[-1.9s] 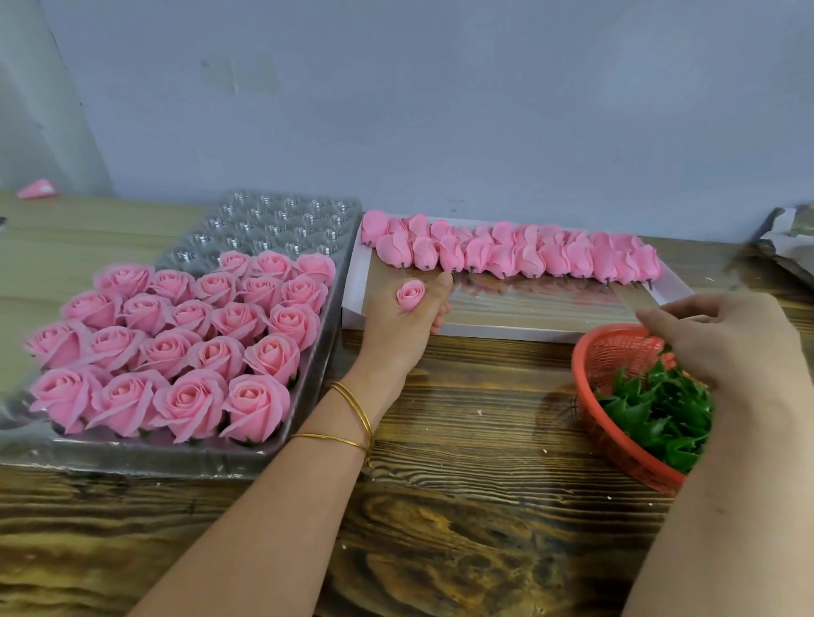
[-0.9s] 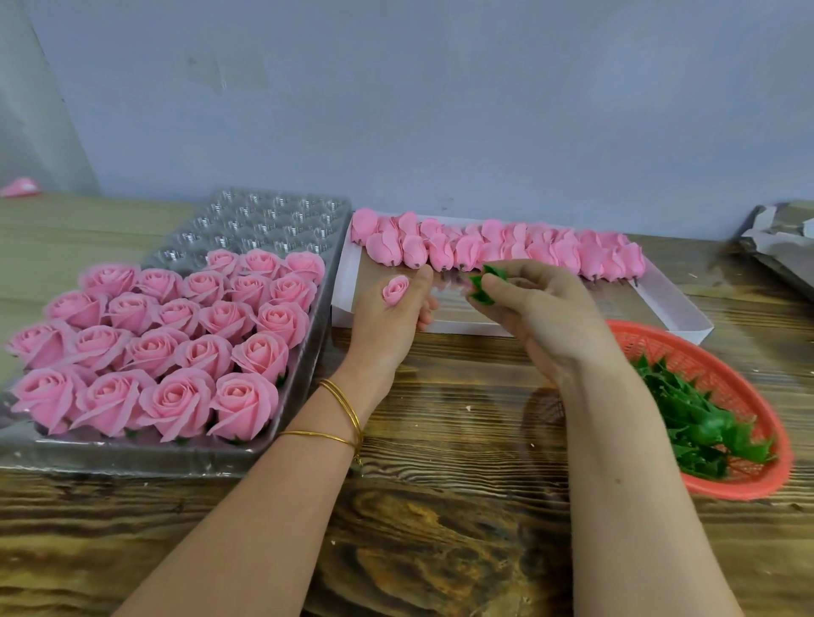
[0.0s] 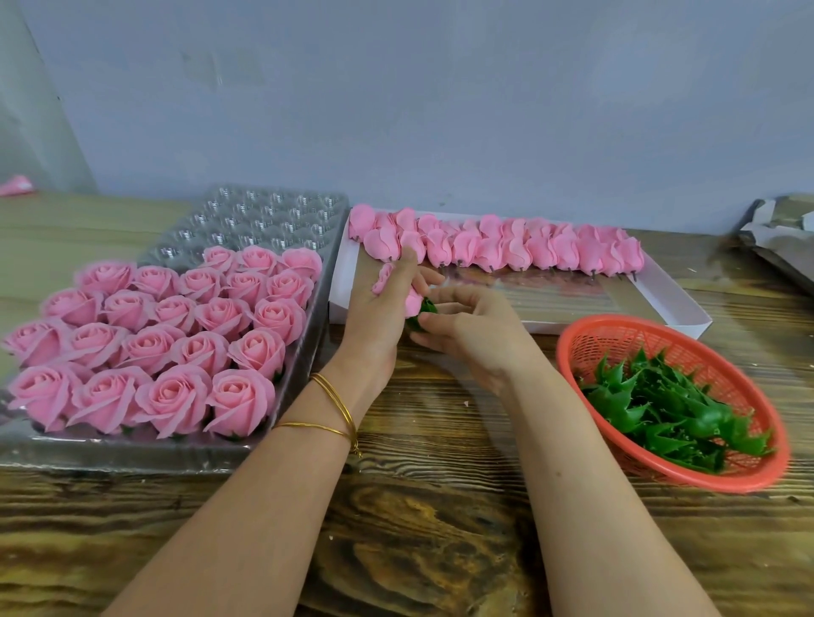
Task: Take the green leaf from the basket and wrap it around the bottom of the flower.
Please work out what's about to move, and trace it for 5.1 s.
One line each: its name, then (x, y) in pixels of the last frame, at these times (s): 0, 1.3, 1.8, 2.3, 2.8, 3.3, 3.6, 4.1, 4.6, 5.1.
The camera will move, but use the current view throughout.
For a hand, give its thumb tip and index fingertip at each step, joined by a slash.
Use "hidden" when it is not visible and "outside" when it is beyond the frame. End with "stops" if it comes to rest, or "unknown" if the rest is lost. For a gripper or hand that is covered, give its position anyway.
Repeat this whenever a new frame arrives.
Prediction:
left hand: (414, 251)/(426, 295) (420, 254)/(439, 284) (425, 258)/(445, 295) (422, 260)/(440, 293) (421, 258)/(441, 294) (417, 256)/(439, 282) (418, 257)/(439, 284) (420, 259)/(441, 285) (421, 259)/(442, 287) (423, 265)/(442, 292)
right hand: (418, 321)/(414, 301) (425, 312)/(420, 307) (422, 326)/(422, 309) (417, 328)/(411, 312) (414, 331)/(423, 310) (427, 307)/(415, 300) (423, 327)/(423, 304) (429, 306)/(421, 297) (421, 325)/(421, 303) (418, 323)/(410, 302)

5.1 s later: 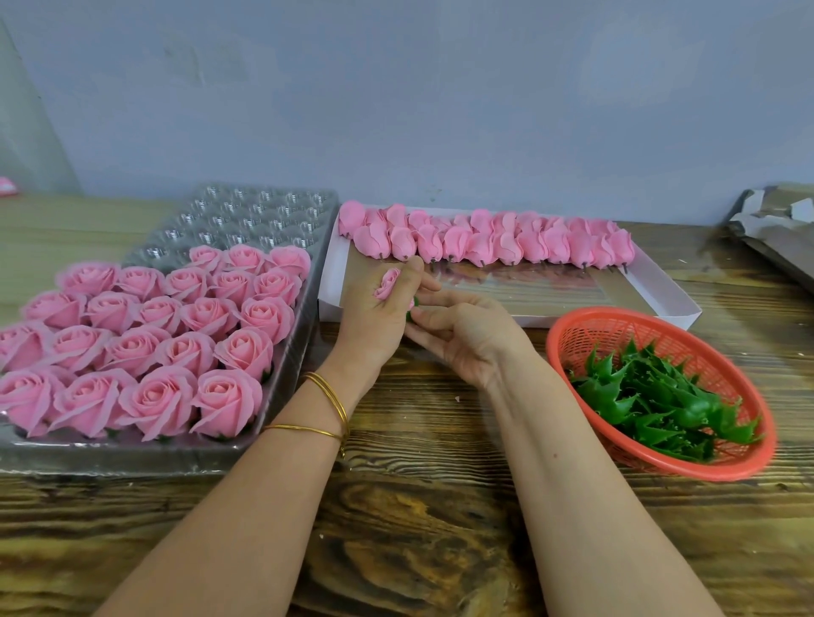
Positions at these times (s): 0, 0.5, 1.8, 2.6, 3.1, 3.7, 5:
pink artificial rose: (389, 286) (392, 287) (398, 289) (408, 277) (394, 282) (384, 280) (414, 290)
left hand: (412, 261)/(431, 288) (411, 251)/(438, 266) (426, 272)/(442, 258) (456, 291)/(439, 279) (438, 285)/(429, 284) (414, 268)/(412, 270) (427, 288)/(429, 311)
right hand: (408, 320)/(400, 298) (411, 307)/(400, 294) (397, 326)/(392, 300) (406, 317)/(415, 286) (395, 327)/(419, 282) (410, 297)/(430, 275) (387, 283)/(388, 310)

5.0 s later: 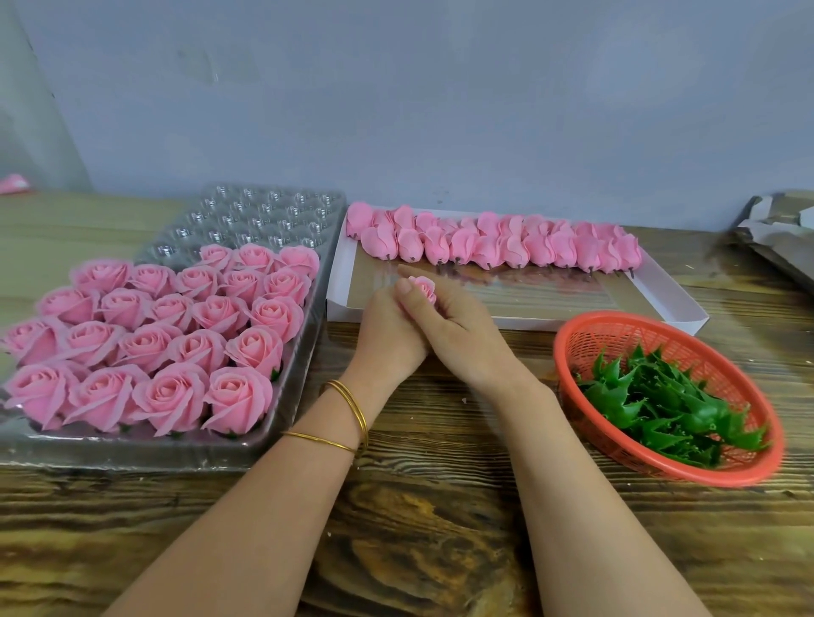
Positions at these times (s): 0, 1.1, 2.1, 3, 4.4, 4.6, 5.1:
pink artificial rose: (422, 291) (446, 328) (443, 315) (418, 312) (432, 303) (434, 308) (446, 321)
left hand: (434, 289)/(437, 312) (480, 371)/(489, 336) (463, 344)/(465, 333) (431, 313)/(429, 334) (447, 308)/(455, 325) (464, 335)/(469, 319) (471, 361)/(471, 323)
right hand: (396, 284)/(396, 310) (440, 251)/(395, 294) (468, 262)/(454, 283) (410, 273)/(415, 316) (389, 323)/(391, 296) (435, 276)/(418, 266) (436, 272)/(417, 306)

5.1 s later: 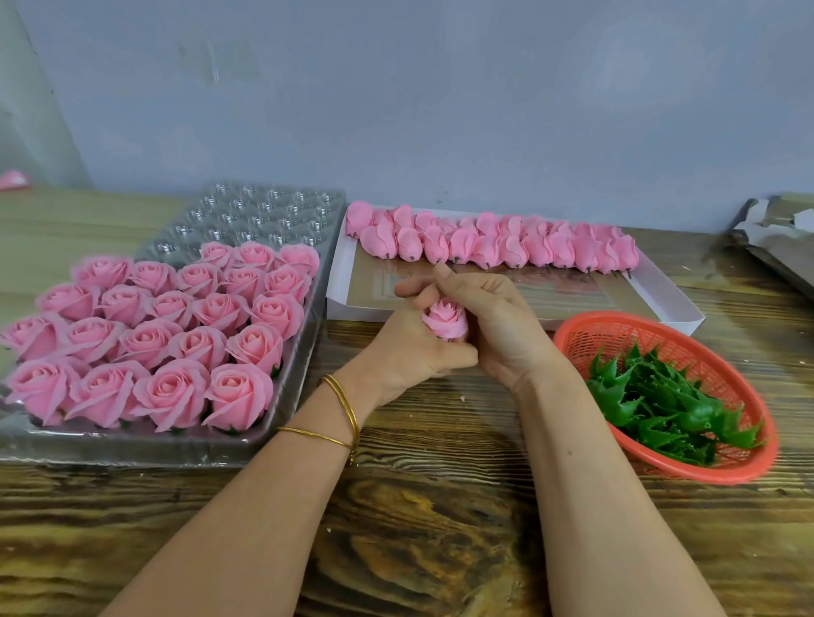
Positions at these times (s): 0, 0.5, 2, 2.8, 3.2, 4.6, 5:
pink artificial rose: (445, 319) (433, 306) (424, 298) (431, 299) (423, 302) (418, 306) (410, 301)
left hand: (470, 360)/(470, 322) (462, 349)/(441, 332) (456, 326)/(463, 316) (436, 300)/(446, 318) (441, 303)/(452, 330) (438, 303)/(439, 325) (434, 295)/(436, 321)
right hand: (436, 271)/(417, 304) (434, 252)/(387, 292) (390, 309)/(396, 285) (393, 287)/(393, 288) (402, 264)/(395, 258) (415, 277)/(409, 303) (402, 281)/(386, 284)

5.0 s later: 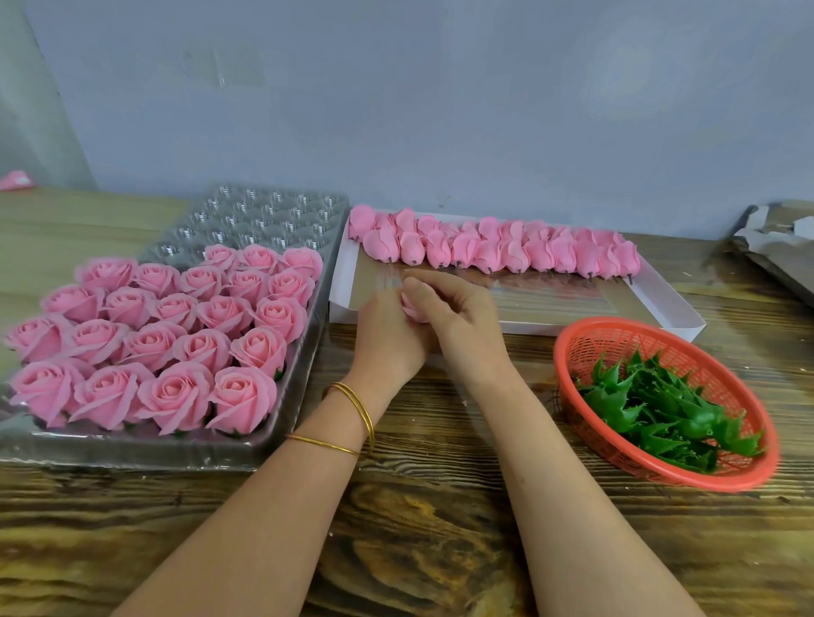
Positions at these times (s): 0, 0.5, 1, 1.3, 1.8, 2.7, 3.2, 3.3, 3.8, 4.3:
pink artificial rose: (413, 305) (401, 287) (395, 282) (398, 282) (412, 288) (410, 282) (404, 291) (404, 292) (407, 295) (409, 298)
left hand: (437, 300)/(438, 326) (435, 300)/(433, 298) (438, 290)/(431, 287) (444, 287)/(416, 297) (455, 306)/(432, 307) (455, 295)/(417, 256) (433, 278)/(419, 253) (426, 278)/(421, 270) (416, 278)/(415, 287) (428, 285)/(417, 290)
right hand: (406, 286)/(389, 289) (443, 282)/(417, 275) (427, 324)/(397, 284) (411, 317)/(388, 291) (420, 327)/(392, 298) (414, 325)/(401, 293) (415, 322)/(397, 303) (413, 320)/(394, 297) (403, 320)/(409, 291) (419, 328)/(420, 296)

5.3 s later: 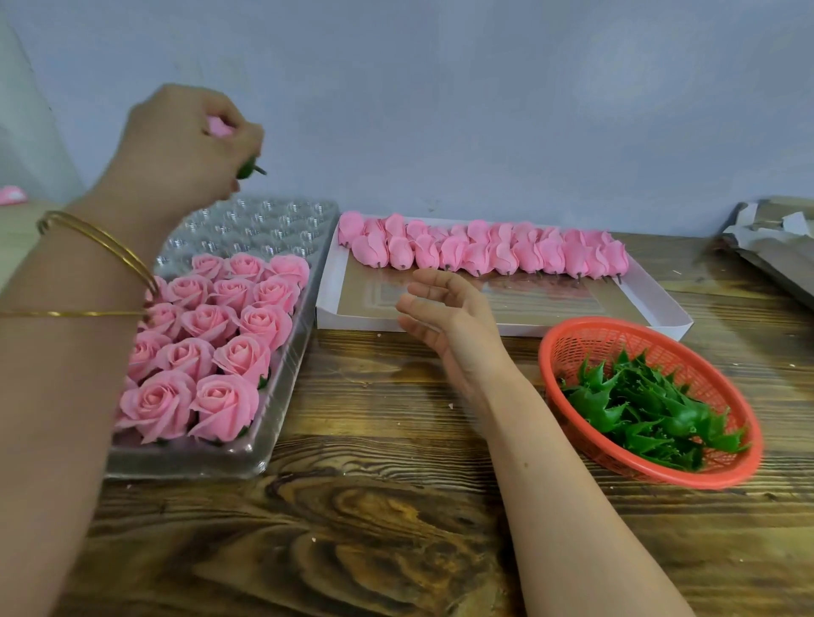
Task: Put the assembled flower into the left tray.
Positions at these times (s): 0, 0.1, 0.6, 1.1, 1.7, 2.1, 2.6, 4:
pink artificial rose: (221, 130) (191, 132) hidden hidden hidden hidden hidden hidden
green plastic leaf calyx: (248, 167) (217, 169) (161, 266) hidden hidden hidden hidden hidden
left hand: (257, 129)/(260, 152) (225, 138)/(228, 154) (186, 246)/(166, 259) (176, 262)/(170, 271) (176, 266)/(174, 275) unknown
right hand: (397, 300)/(409, 276) (398, 300)/(408, 279) (397, 300)/(403, 282) (396, 300)/(402, 283) (395, 303)/(398, 289) (395, 305)/(398, 294) stops

